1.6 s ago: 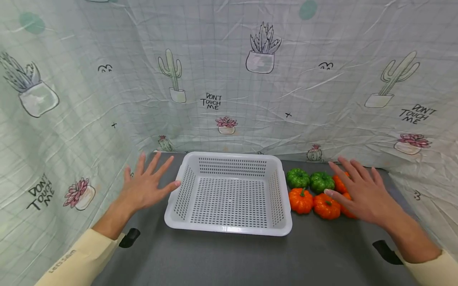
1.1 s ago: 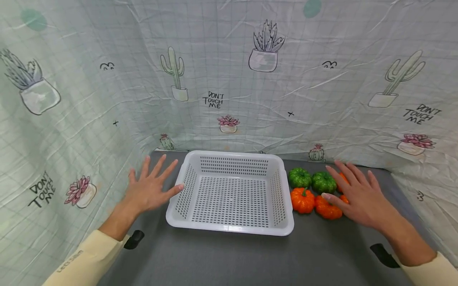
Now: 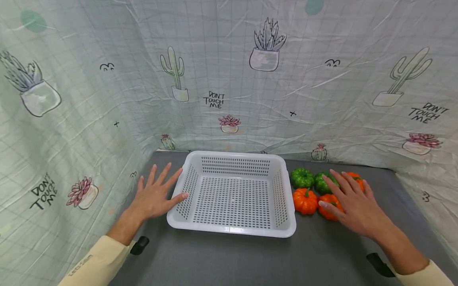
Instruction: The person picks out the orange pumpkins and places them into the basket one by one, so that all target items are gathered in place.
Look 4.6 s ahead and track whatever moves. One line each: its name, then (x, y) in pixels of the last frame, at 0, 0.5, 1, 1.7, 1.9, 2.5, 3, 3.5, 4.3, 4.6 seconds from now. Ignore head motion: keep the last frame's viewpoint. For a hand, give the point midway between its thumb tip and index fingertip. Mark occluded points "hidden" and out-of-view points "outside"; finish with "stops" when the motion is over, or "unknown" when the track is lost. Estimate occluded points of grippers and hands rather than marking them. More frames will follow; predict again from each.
right hand: (321, 190) (319, 191) (318, 191) (323, 187) (325, 185) (336, 179) (344, 177) (350, 175) (355, 176) (360, 177)

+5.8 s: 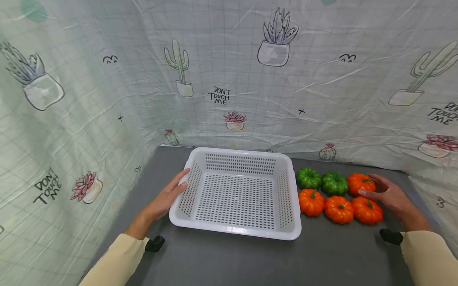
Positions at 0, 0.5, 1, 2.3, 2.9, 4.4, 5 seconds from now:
small orange pumpkin: (361, 185) (361, 186) (361, 185) (367, 179) (362, 176) (337, 171) (324, 168)
right hand: (365, 182) (363, 182) (364, 182) (370, 174) (363, 173) (337, 167) (324, 164)

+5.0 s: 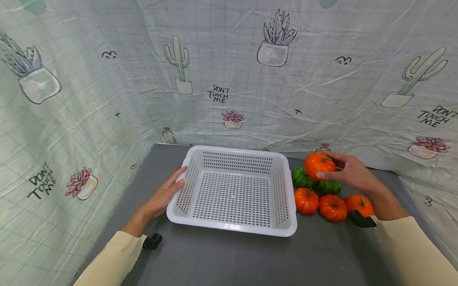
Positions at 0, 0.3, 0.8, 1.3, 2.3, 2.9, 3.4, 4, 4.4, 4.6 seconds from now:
small orange pumpkin: (320, 166) (314, 166) (304, 164) (296, 163) (279, 161) (267, 162) (258, 164) (245, 166) (237, 167) (235, 168)
right hand: (320, 163) (314, 162) (303, 160) (295, 160) (277, 159) (264, 160) (255, 162) (243, 163) (234, 166) (232, 166)

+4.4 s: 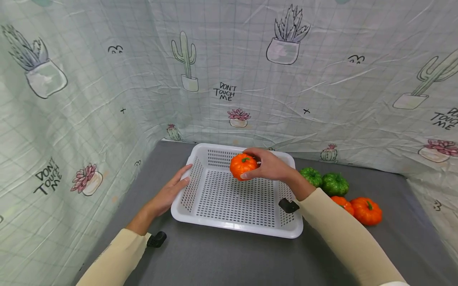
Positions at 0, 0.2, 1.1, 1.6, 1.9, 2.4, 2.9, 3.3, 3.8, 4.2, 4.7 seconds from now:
small orange pumpkin: (243, 167) (240, 168) (229, 168) (223, 169) (221, 168) (217, 170) (214, 174) stops
right hand: (240, 165) (237, 165) (225, 166) (220, 167) (217, 166) (214, 168) (211, 172) (212, 173) (217, 171) (224, 164) (229, 160)

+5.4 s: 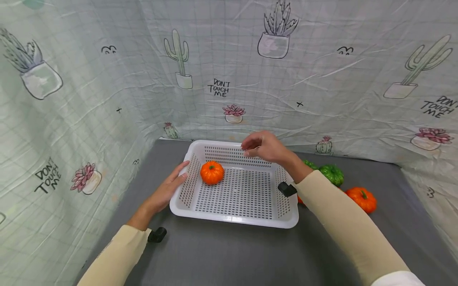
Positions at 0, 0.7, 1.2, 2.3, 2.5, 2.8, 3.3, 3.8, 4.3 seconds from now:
right hand: (241, 151) (255, 151) (269, 153) (305, 164) (313, 164) (324, 166) (340, 171) (355, 178) (361, 190)

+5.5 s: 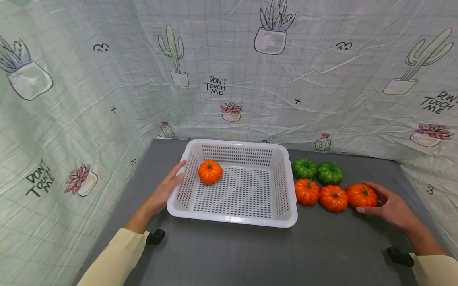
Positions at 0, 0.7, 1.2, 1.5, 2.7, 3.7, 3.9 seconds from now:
small orange pumpkin: (361, 196) (364, 194) (363, 192) (363, 190) (356, 181) (339, 173) (333, 172)
right hand: (360, 194) (362, 191) (362, 189) (362, 188) (354, 180) (338, 171) (334, 170)

